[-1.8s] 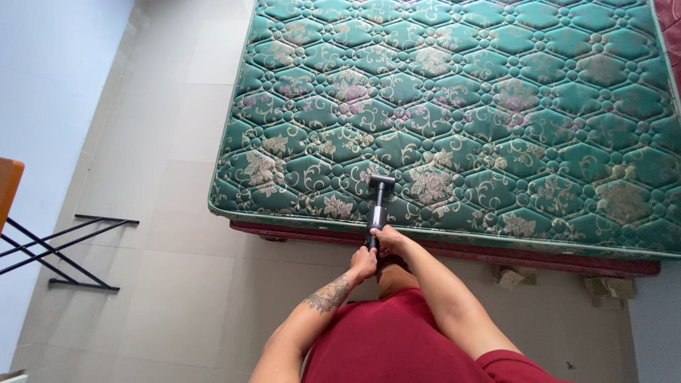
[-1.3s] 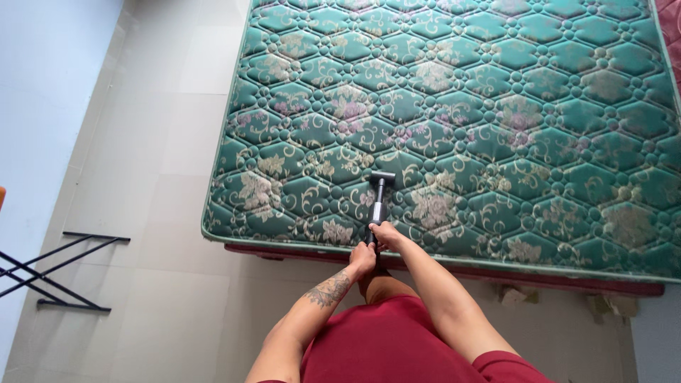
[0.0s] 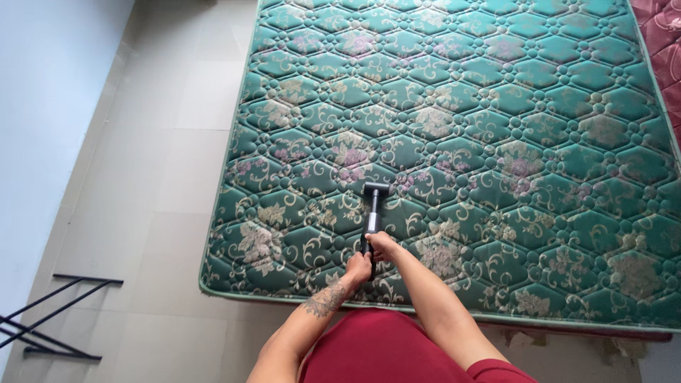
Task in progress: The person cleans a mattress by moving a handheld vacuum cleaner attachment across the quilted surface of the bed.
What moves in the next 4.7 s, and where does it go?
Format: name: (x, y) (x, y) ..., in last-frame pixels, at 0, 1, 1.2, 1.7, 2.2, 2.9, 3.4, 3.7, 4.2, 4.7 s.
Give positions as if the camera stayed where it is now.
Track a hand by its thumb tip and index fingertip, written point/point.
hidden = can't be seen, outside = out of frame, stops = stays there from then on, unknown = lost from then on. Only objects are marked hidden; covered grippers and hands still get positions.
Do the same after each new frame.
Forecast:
black handheld vacuum cleaner: (372, 222) (330, 298) (331, 280) (339, 203) (342, 180) (303, 243) (271, 283) (271, 278) (290, 226) (306, 189)
left hand: (371, 248)/(364, 256) (326, 323)/(326, 331) (325, 306)/(326, 314) (336, 219)/(337, 235) (339, 194)/(338, 210) (293, 258)/(292, 270) (257, 303)/(255, 313) (256, 297)/(253, 309) (278, 242)/(274, 258) (299, 207)/(298, 221)
right hand: (363, 233)/(365, 242) (324, 306)/(325, 318) (325, 290)/(327, 302) (337, 208)/(335, 222) (339, 185)/(337, 197) (293, 246)/(291, 258) (261, 288)/(257, 301) (261, 282)/(257, 294) (282, 229)/(278, 243) (302, 192)/(299, 205)

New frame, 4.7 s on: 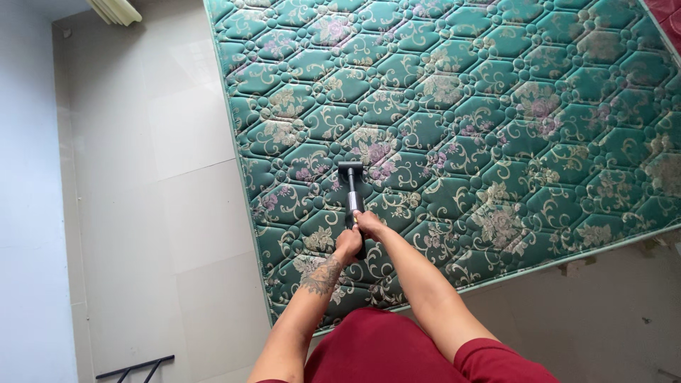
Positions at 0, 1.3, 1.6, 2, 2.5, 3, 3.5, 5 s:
black handheld vacuum cleaner: (354, 203) (289, 293) (297, 288) (309, 262) (320, 219) (310, 199) (297, 236) (366, 241)
left hand: (356, 224)/(357, 238) (273, 314)/(273, 324) (286, 308)/(284, 317) (301, 279)/(297, 288) (306, 238)/(304, 254) (293, 211)/(287, 221) (281, 251)/(275, 260) (334, 227)/(335, 222)
right hand: (353, 209)/(353, 222) (283, 296)/(280, 306) (292, 292)/(288, 303) (304, 264)/(301, 277) (315, 223)/(313, 238) (300, 199)/(296, 211) (290, 238)/(284, 250) (357, 240)/(346, 249)

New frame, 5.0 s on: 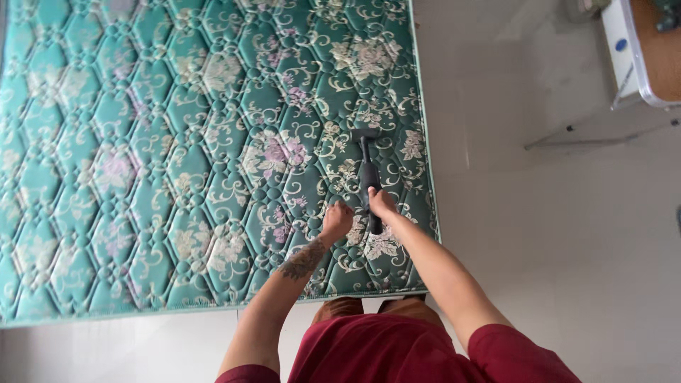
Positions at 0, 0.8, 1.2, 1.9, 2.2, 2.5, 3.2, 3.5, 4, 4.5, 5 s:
black handheld vacuum cleaner: (369, 178) (386, 134) (400, 174) (404, 160) (410, 210) (403, 171) (407, 217) (386, 166) (375, 217) (353, 172) (370, 226)
left hand: (350, 206)/(344, 205) (358, 192)/(349, 178) (365, 190)/(355, 174) (379, 196)/(370, 176) (383, 198)/(375, 177) (384, 205)/(375, 185) (378, 209)/(371, 189) (352, 209)/(345, 190) (346, 213)/(340, 194) (323, 224)/(313, 207) (340, 255)/(335, 234)
right hand: (367, 186)/(372, 200) (386, 141)/(388, 155) (402, 188)/(405, 196) (405, 169)/(408, 182) (413, 227)/(416, 235) (404, 179)/(410, 188) (410, 229)/(413, 238) (383, 171)/(391, 182) (373, 238)/(383, 241) (349, 182)/(358, 191) (367, 240)/(377, 244)

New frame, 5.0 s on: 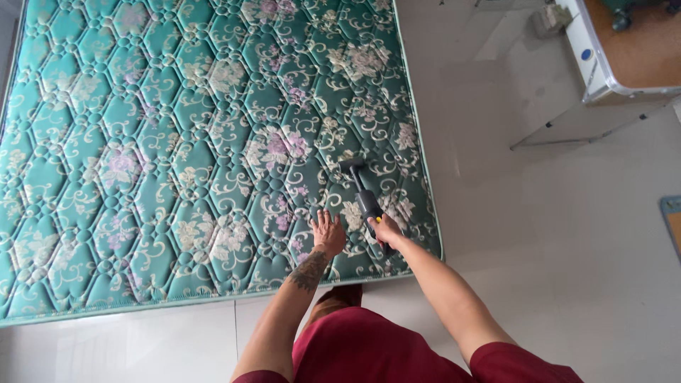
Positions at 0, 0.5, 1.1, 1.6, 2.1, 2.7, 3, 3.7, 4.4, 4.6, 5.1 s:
black handheld vacuum cleaner: (369, 204) (383, 274) (361, 237) (327, 176) (337, 208) (345, 155) (380, 195) (371, 131) (359, 189) (344, 214) (309, 270)
left hand: (341, 232)/(335, 213) (354, 283)/(348, 261) (326, 253)/(319, 232) (282, 213)/(272, 196) (289, 214)/(285, 195) (298, 210)/(290, 193) (330, 205)/(324, 187) (321, 207)/(310, 192) (309, 234)/(299, 217) (296, 255)/(286, 239) (289, 302)/(280, 279)
right hand: (367, 216)/(377, 222) (382, 293)/(392, 296) (359, 252)/(369, 258) (321, 184)/(331, 196) (334, 224)/(343, 233) (344, 160)/(351, 178) (378, 206)/(389, 218) (366, 136)/(369, 151) (357, 196)/(361, 211) (341, 221)/(345, 236) (312, 276)/(315, 288)

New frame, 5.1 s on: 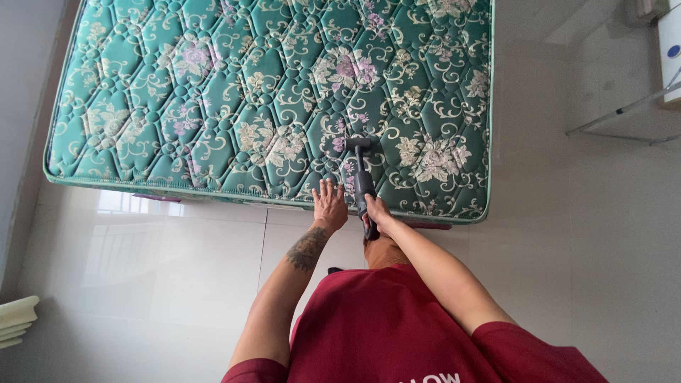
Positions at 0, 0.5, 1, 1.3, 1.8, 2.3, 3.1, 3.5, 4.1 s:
black handheld vacuum cleaner: (364, 185) (359, 131) (353, 59) (352, 55) (365, 108) (361, 183) (218, 164) (187, 157) (291, 163)
left hand: (343, 206)/(338, 184) (334, 175)/(329, 156) (324, 126)/(317, 109) (326, 128)/(318, 112) (328, 148)/(322, 131) (303, 207)/(296, 188) (233, 218)/(219, 211) (228, 214)/(212, 213) (264, 200)/(253, 194)
right hand: (366, 190)/(365, 203) (361, 134)/(360, 149) (353, 58)/(355, 77) (353, 56)/(355, 74) (369, 113)/(372, 129) (374, 199)/(380, 198) (232, 171)/(241, 164) (200, 163)/(213, 158) (309, 170)/(317, 165)

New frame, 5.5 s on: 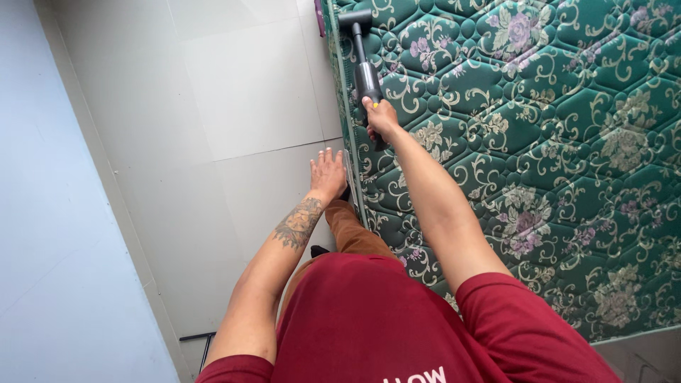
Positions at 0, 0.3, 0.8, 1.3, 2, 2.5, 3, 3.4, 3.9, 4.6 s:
black handheld vacuum cleaner: (368, 81) (373, 129) (379, 213) (376, 202) (374, 94) (384, 159) (374, 102) (375, 118) (377, 171) (386, 198)
left hand: (344, 170)/(338, 151) (366, 201)/(368, 185) (377, 277)/(381, 259) (359, 253)/(360, 238) (364, 142)/(364, 120) (378, 178)/(372, 184) (369, 129)/(369, 138) (375, 139)/(372, 148) (376, 191)/(375, 195) (385, 215)/(380, 219)
right hand: (364, 96)/(370, 119) (372, 144)/(377, 161) (379, 225)/(382, 239) (375, 215)/(375, 231) (377, 107)/(374, 129) (389, 176)/(392, 188) (376, 118)/(379, 133) (377, 132)/(379, 146) (379, 186)/(381, 199) (390, 215)/(390, 226)

